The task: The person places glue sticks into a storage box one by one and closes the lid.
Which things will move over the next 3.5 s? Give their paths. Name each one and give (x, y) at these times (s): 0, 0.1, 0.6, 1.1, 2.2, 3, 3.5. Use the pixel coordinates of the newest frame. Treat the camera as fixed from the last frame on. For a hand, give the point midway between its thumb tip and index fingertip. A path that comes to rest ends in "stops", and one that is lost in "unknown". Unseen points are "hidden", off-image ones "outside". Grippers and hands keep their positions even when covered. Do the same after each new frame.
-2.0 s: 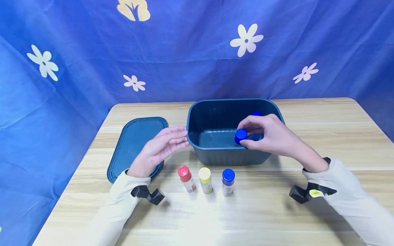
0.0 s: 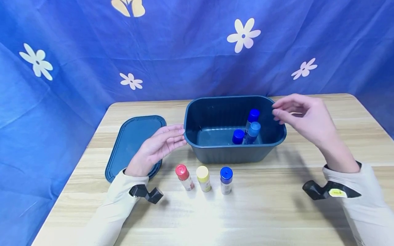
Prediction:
glue stick with red cap: (184, 177) (184, 177) (184, 177) (184, 177) (184, 178) (183, 171) (184, 158)
left hand: (174, 130) (174, 130) (172, 132) (159, 161) (171, 176) (169, 166) (171, 152)
right hand: (263, 111) (269, 109) (273, 120) (275, 123) stops

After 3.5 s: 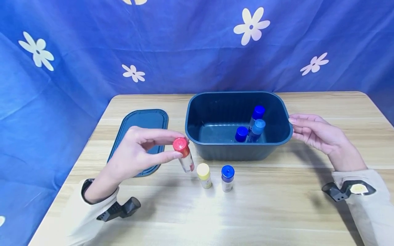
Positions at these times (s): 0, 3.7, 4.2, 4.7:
glue stick with red cap: (184, 154) (217, 115) stops
left hand: (171, 148) (204, 97) (201, 143) (201, 169)

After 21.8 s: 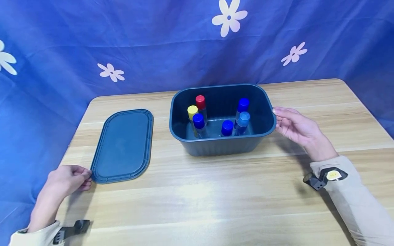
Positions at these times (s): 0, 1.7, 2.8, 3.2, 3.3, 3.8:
dark teal box lid: (123, 146) (115, 130) (127, 73) (151, 68) (155, 69) (176, 77)
left hand: (78, 175) (68, 151) (82, 106) (96, 97) (100, 95) (122, 95)

